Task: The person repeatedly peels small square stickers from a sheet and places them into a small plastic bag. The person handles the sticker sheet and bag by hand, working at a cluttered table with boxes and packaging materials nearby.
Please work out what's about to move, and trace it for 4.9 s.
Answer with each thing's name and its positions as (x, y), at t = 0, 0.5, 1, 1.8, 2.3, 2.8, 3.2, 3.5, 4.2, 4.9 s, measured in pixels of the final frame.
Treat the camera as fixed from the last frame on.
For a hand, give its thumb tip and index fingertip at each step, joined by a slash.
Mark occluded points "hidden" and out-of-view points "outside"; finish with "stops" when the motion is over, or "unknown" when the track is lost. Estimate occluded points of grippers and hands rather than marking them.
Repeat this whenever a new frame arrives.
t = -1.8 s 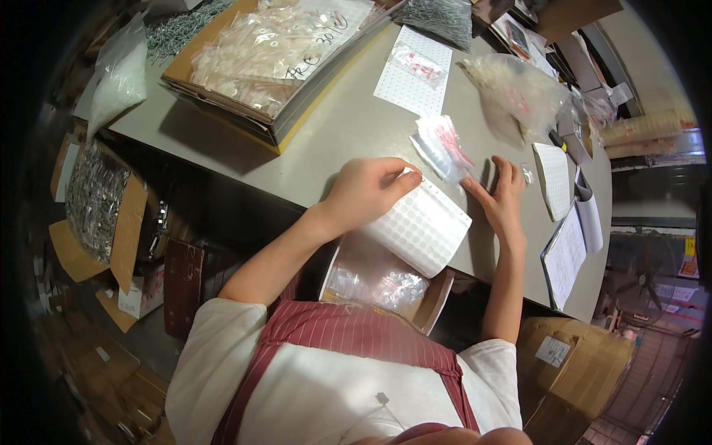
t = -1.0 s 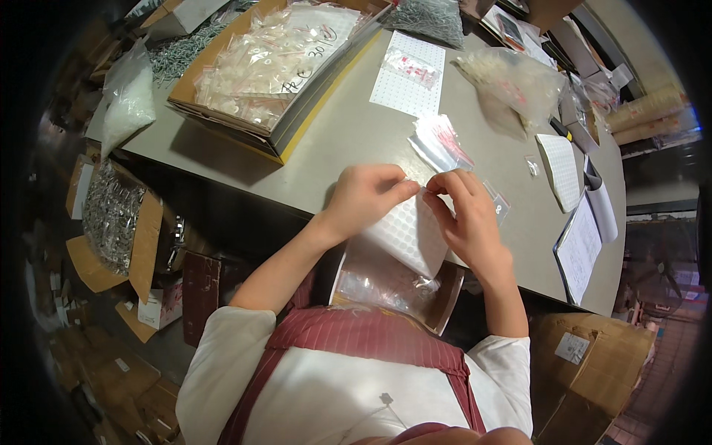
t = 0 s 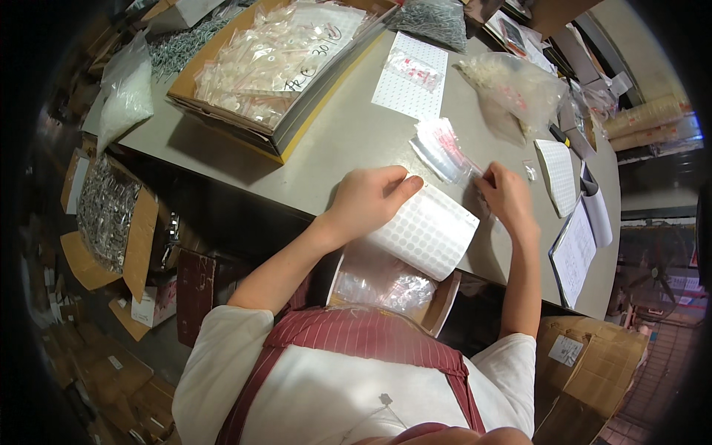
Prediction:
white sticker sheet: (426, 229) (429, 227) (417, 237) (408, 237) (422, 232) stops
right hand: (478, 183)/(487, 182) (470, 170)/(471, 163) (436, 196)/(441, 181) (433, 203)/(432, 195) (460, 167)/(462, 166) (466, 171)/(469, 164) (461, 166)/(469, 160) (469, 180)/(476, 171) (426, 196)/(425, 183) (495, 189)/(496, 187)

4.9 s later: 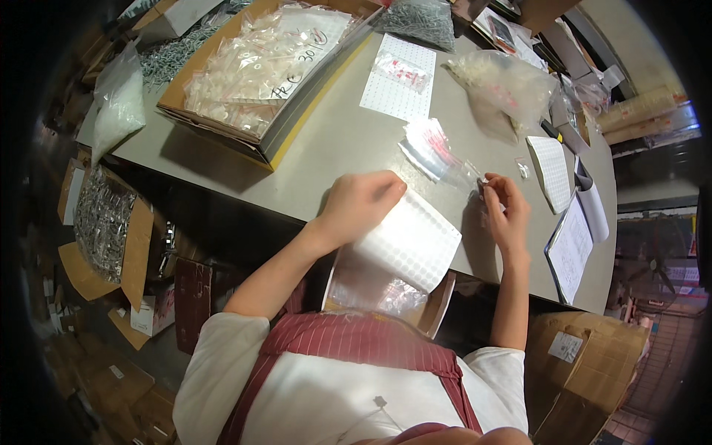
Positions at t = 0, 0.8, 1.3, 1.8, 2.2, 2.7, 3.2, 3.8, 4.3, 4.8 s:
white sticker sheet: (412, 238) (412, 227) (399, 230) (396, 233) (394, 232) (399, 228) (400, 226) (399, 228) (395, 235) (401, 228)
left hand: (400, 188)/(397, 189) (386, 177)/(386, 177) (395, 189)/(401, 184) (396, 192)/(391, 191) (394, 190)/(390, 189) (395, 187)/(390, 187) stops
right hand: (488, 188)/(488, 186) (466, 199)/(469, 179) (440, 219)/(441, 214) (436, 211)/(439, 202) (435, 213)/(436, 207) (459, 191)/(460, 191) (467, 173)/(477, 173) (449, 212)/(450, 202) (460, 229)/(448, 221) (461, 171)/(461, 168)

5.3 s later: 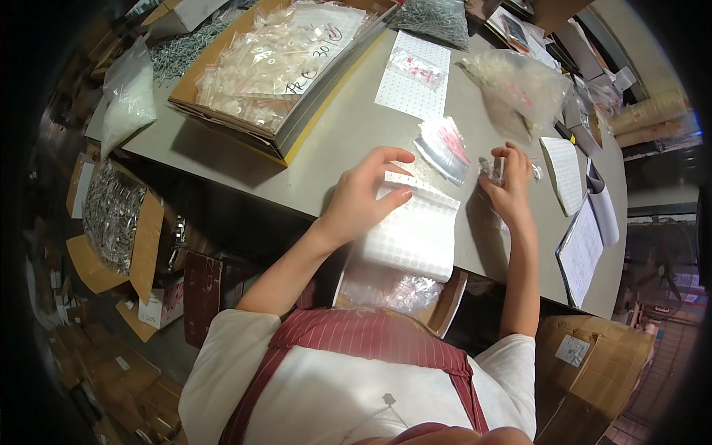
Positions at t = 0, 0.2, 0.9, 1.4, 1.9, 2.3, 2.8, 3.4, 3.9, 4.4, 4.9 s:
white sticker sheet: (413, 228) (412, 230) (408, 235) (411, 234) (408, 237) (407, 238) (409, 241) stops
left hand: (408, 194)/(408, 160) (409, 197)/(411, 162) (407, 198)/(415, 168) (411, 199)/(418, 173) (409, 201)/(416, 162) (405, 203)/(414, 166) (412, 205)/(421, 174) (406, 205)/(414, 166) (405, 206)/(416, 163) (408, 207)/(417, 164) (410, 209)/(421, 169)
right hand: (486, 176)/(493, 153) (457, 191)/(459, 171) (436, 191)/(434, 192) (464, 177)/(464, 170) (441, 206)/(445, 192) (425, 200)/(426, 193) (479, 175)/(482, 171) (449, 196)/(448, 183) (421, 201)/(422, 188) (426, 197)/(428, 190) (439, 190)/(437, 188)

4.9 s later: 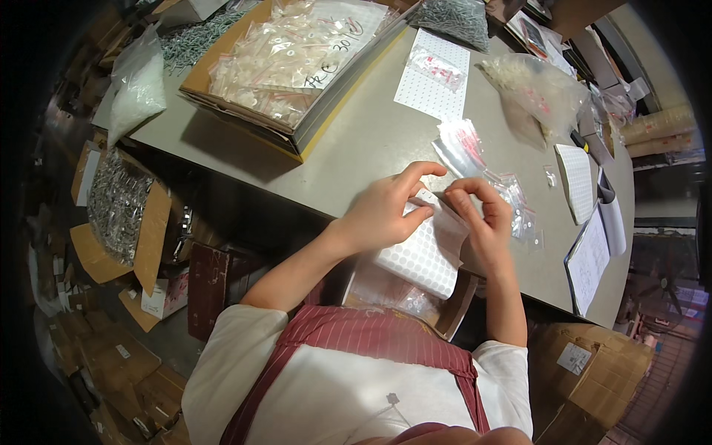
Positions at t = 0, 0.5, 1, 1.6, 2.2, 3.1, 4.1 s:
left hand: (427, 211)/(439, 171) (425, 209)/(438, 172) (415, 202)/(434, 162) (414, 206)/(441, 162) (428, 210)/(441, 164) stops
right hand: (456, 193)/(454, 191) (479, 176)/(481, 171) (465, 201)/(469, 185) (437, 203)/(438, 195) (485, 171)/(486, 166) (437, 205)/(438, 195) (498, 196)/(502, 191)

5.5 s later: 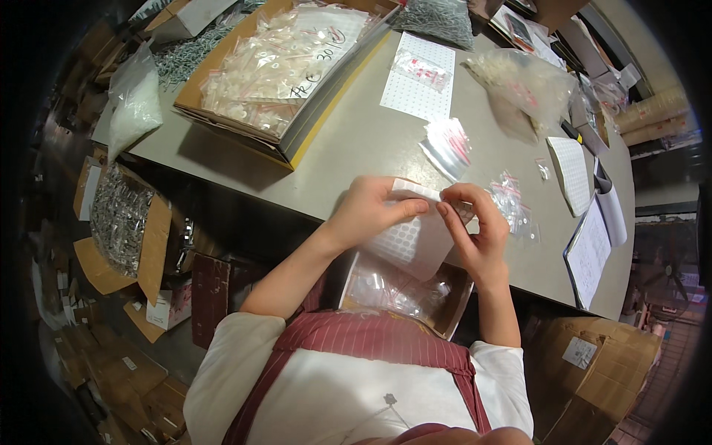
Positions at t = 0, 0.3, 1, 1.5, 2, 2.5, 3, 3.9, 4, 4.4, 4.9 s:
white sticker sheet: (413, 230) (411, 238) (413, 237) (417, 238) (414, 238) (411, 251) (415, 244) stops
left hand: (421, 210)/(428, 201) (420, 208)/(429, 198) (422, 211)/(434, 197) (421, 213)/(432, 198) (416, 210)/(425, 198) (422, 224)/(437, 212) (417, 215)/(432, 205) (417, 210)/(428, 200) stops
right hand: (443, 208)/(448, 196) (443, 204)/(445, 196) (449, 201)/(449, 198) (464, 178)/(463, 169) (459, 209)/(457, 198) (448, 225)/(449, 220) (471, 176)/(474, 173) (453, 215)/(456, 205) (454, 214)/(457, 206) (460, 209)/(460, 207) (459, 171)/(459, 166)

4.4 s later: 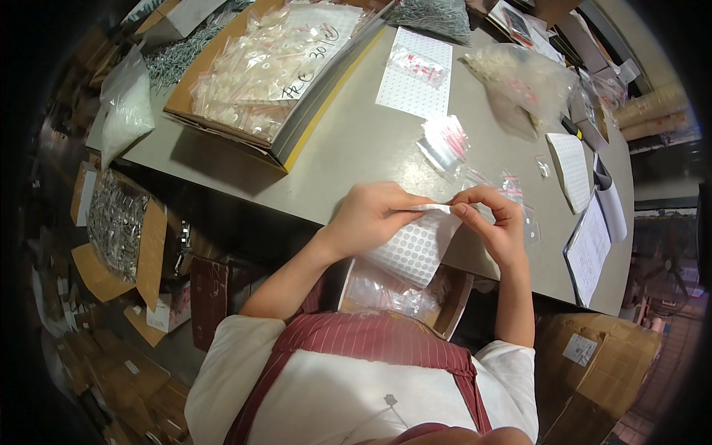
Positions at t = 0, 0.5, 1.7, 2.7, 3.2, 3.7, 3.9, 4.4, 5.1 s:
small clear zip bag: hidden hidden hidden hidden (459, 173) (465, 186) stops
right hand: (459, 209)/(459, 207) (458, 169)/(458, 164) (462, 209)/(462, 206) (461, 210)/(461, 208) (462, 186)/(462, 180) (471, 185)/(472, 180) (468, 199)/(468, 192) (470, 215)/(468, 197) (466, 213)/(464, 203)

